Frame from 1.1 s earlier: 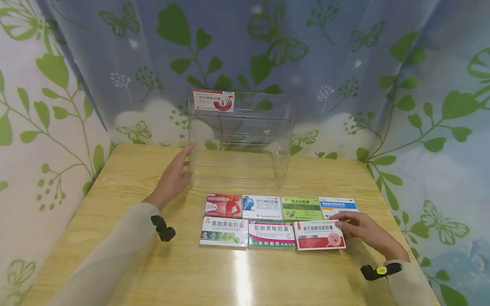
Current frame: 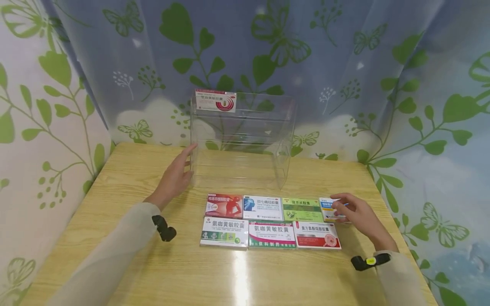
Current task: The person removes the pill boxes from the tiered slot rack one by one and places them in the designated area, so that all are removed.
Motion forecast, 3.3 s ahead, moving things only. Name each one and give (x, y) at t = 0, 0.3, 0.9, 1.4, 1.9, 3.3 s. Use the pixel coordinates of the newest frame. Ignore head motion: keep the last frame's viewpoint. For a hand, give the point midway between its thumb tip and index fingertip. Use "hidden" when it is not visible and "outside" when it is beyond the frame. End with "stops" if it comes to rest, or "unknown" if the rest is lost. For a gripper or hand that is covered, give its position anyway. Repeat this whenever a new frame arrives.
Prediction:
white medicine box with red swirl: (216, 101) (216, 101) (216, 101) (216, 101) (215, 102) (344, 189)
right hand: (327, 198) (310, 165) (268, 106) (235, 96) (228, 102) (354, 177)

